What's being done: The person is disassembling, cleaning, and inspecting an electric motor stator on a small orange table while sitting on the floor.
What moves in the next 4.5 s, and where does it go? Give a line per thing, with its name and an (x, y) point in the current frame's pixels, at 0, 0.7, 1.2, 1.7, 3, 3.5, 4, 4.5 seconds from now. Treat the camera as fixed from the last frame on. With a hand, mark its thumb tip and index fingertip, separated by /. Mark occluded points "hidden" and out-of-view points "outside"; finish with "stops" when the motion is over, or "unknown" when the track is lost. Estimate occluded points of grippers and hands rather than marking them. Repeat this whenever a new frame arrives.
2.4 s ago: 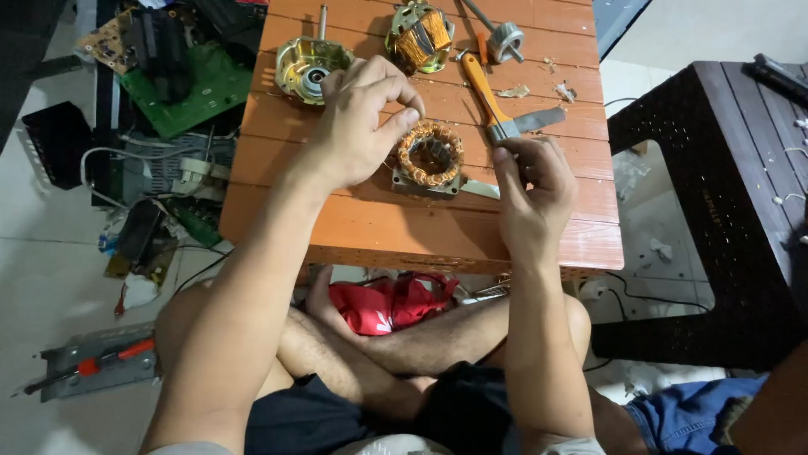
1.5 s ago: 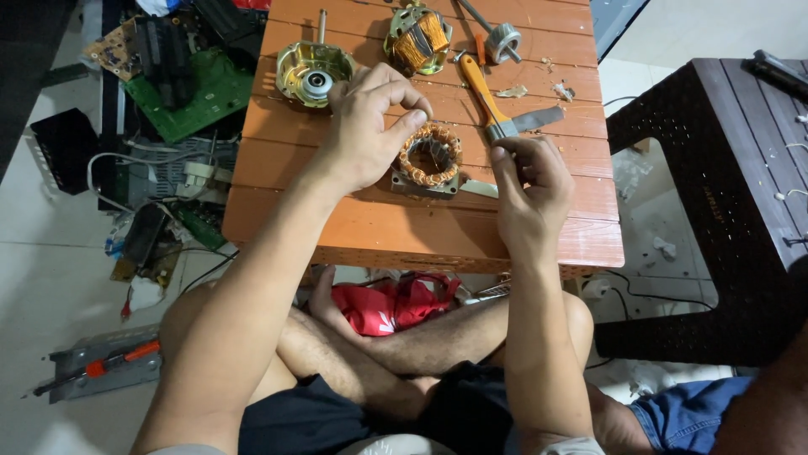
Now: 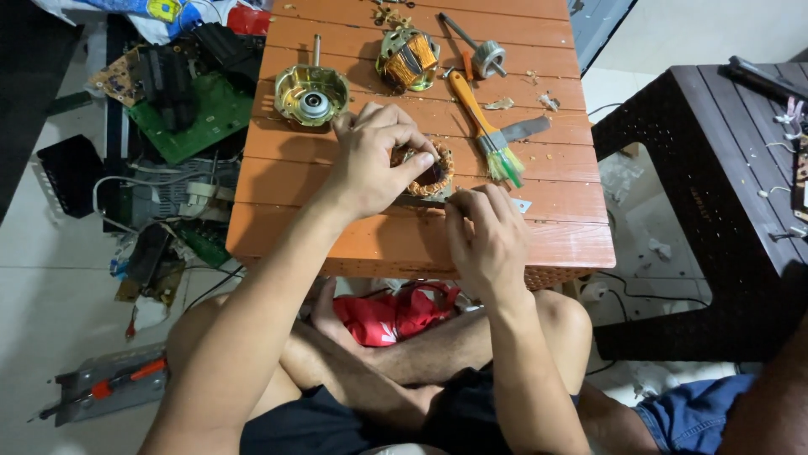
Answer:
thin copper wire strand: hidden hidden hidden hidden (480, 185) (418, 140) (440, 137) (447, 133)
left hand: (430, 160)/(430, 155) (431, 166)/(425, 167) (424, 195)/(443, 175) (486, 338)/(486, 334) (428, 166)/(419, 156) (376, 35)/(372, 20) (312, 43)/(267, 10) (437, 133)/(441, 135)
right hand: (449, 202)/(451, 201) (546, 382)/(544, 382) (488, 423)/(482, 418) (615, 433)/(598, 437) (550, 214)/(555, 199) (476, 170)/(475, 160) (490, 135)/(489, 140) (457, 131)/(454, 141)

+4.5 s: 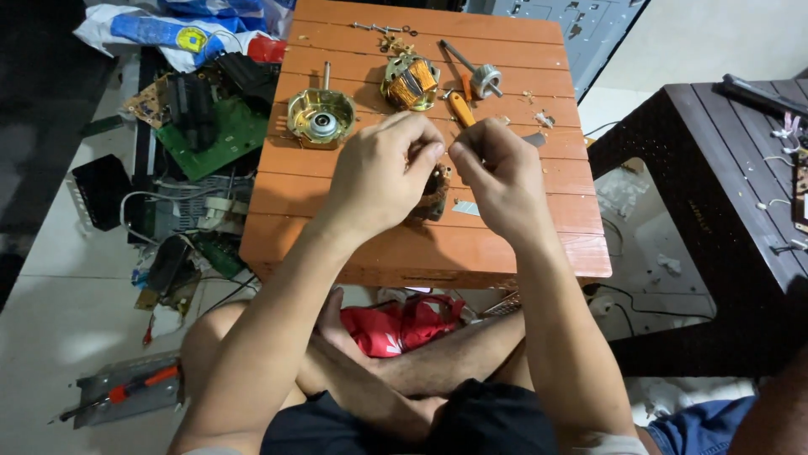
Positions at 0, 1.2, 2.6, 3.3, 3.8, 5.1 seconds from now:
ring-shaped copper-wound motor stator: (433, 193) (431, 187) (436, 195) (425, 192) (437, 188) (458, 200)
thin copper wire strand: (447, 149) (453, 156) hidden hidden (512, 266) hidden
left hand: (437, 149)/(440, 150) (411, 164)/(409, 171) (427, 171)/(422, 176) (411, 145)/(408, 138) (438, 209)/(441, 182) (450, 166)/(449, 171)
right hand: (456, 147)/(454, 156) (485, 169)/(483, 173) (454, 185)/(456, 178) (644, 202)/(636, 201) (647, 370)/(648, 367) (631, 331)/(649, 315)

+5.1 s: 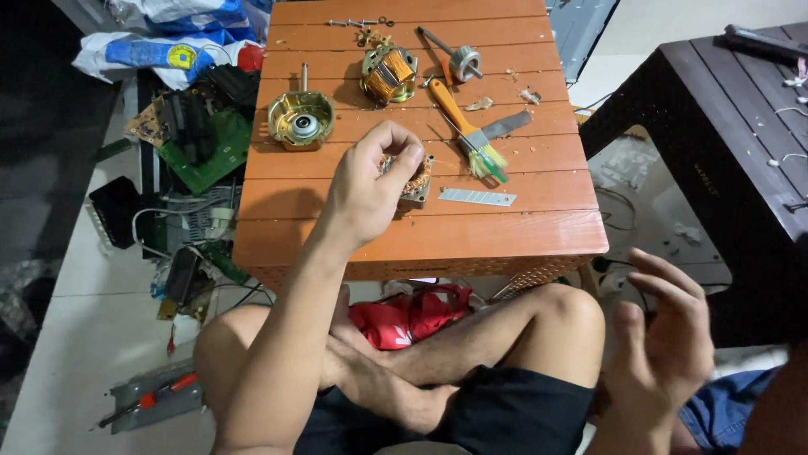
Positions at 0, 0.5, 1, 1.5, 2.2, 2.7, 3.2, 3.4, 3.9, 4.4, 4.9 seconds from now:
thin copper wire strand: hidden hidden (401, 188) (402, 199) (402, 211) (400, 216) (398, 217) (398, 218) (399, 217) (394, 215) (391, 207)
left hand: (416, 152)/(417, 156) (467, 180)/(466, 181) (363, 80)/(371, 73) (473, 168)/(470, 100) (416, 175)/(419, 174) (399, 166)/(396, 165) (398, 172)/(394, 172) (401, 173)/(396, 173) (399, 175)/(391, 182) (406, 180)/(397, 183) (409, 186)/(405, 187)
right hand: (618, 300)/(635, 282) (458, 179)/(475, 113) (579, 292)/(562, 283) (489, 207)/(474, 192) (466, 190)/(451, 206) (478, 188)/(459, 197) (477, 188)/(457, 198) (477, 188)/(457, 200) (478, 188)/(458, 199) (454, 201)/(450, 193) (425, 213)/(429, 199)

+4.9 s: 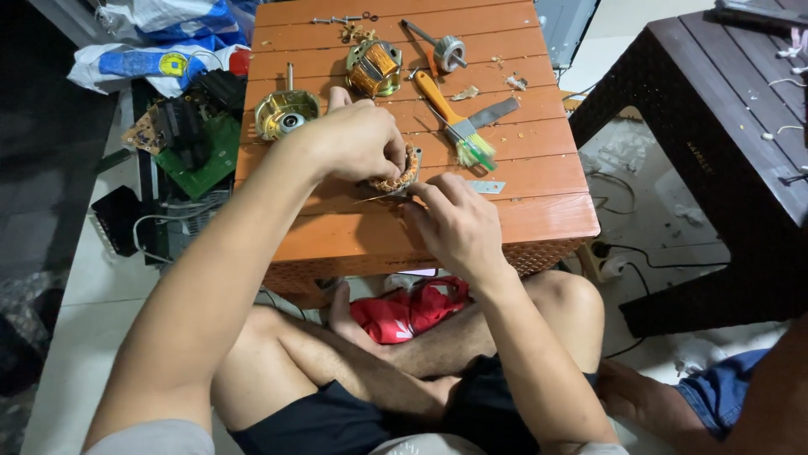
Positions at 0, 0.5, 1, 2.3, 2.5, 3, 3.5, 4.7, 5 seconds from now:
ring-shaped copper-wound motor stator: (399, 173) (398, 171) (402, 182) (388, 166) (384, 164) stops
thin copper wire strand: (375, 198) (375, 198) hidden hidden hidden hidden (380, 153) (359, 128) hidden
left hand: (393, 176)/(390, 178) (398, 178)/(397, 178) (389, 175)/(395, 172) (385, 186)/(394, 182) (384, 185)/(391, 178) (394, 172)/(393, 178) (363, 96)/(371, 101) outside outside
right hand: (408, 202)/(410, 187) (403, 197)/(406, 193) (473, 229)/(461, 231) (742, 257)/(734, 289) (751, 150)/(743, 171) outside/(630, 17) (561, 46)/(530, 52) (411, 197)/(402, 180) (413, 210)/(403, 184)

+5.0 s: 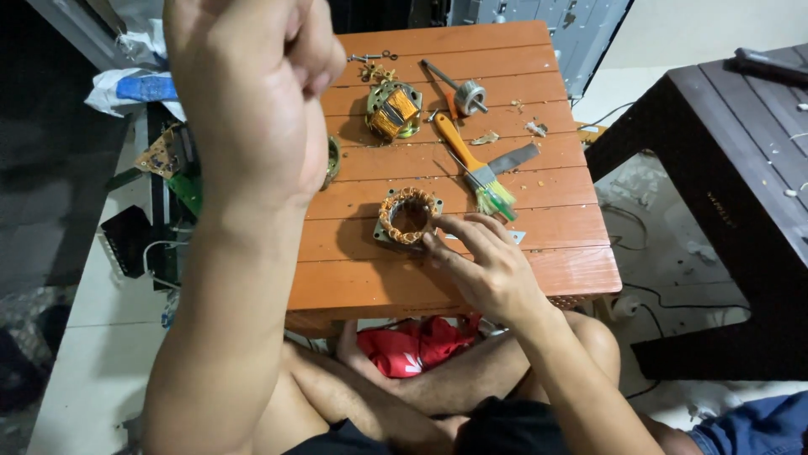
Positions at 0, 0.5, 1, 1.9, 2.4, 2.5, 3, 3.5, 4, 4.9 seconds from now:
left hand: outside/(295, 43) outside/(317, 59) outside/(344, 62) outside/(325, 38) unknown
right hand: (437, 260)/(428, 235) (438, 245)/(431, 232) (429, 234)/(429, 226) outside (478, 45)/(473, 58) (473, 85)/(457, 83) (428, 195)/(416, 186) (428, 209)/(419, 209) (489, 227)/(474, 220) (468, 223)/(458, 234)

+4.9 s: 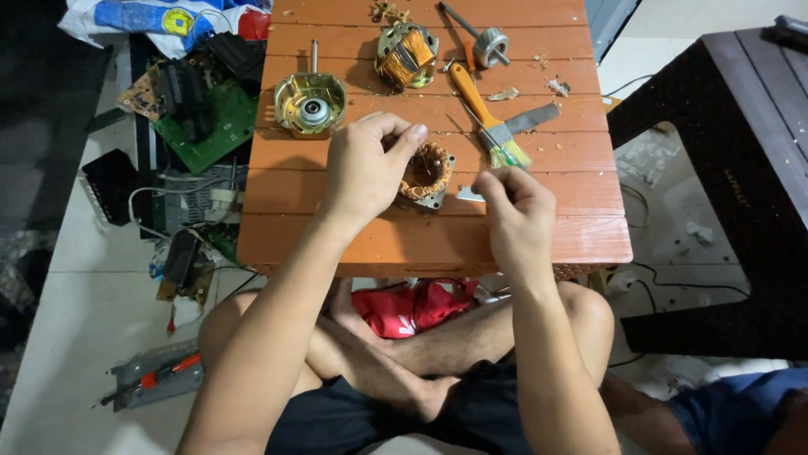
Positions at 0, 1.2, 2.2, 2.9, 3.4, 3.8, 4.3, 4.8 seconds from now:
green-handled screwdriver: (504, 153) (504, 153) (504, 153) (504, 153) (504, 153) (504, 153) (504, 153) (529, 145)
left hand: (419, 131)/(418, 147) (420, 154)/(423, 168) (423, 155)/(419, 169) (403, 149)/(395, 151) (425, 156)/(420, 166) (420, 155)/(418, 169) (418, 160)/(415, 173) (422, 161)/(415, 177)
right hand: (483, 178)/(472, 191) (485, 180)/(473, 190) (448, 207)/(450, 199) (456, 195)/(462, 183) (429, 210)/(447, 187) (425, 209)/(447, 190) (458, 189)/(461, 178) (536, 157)/(531, 151)

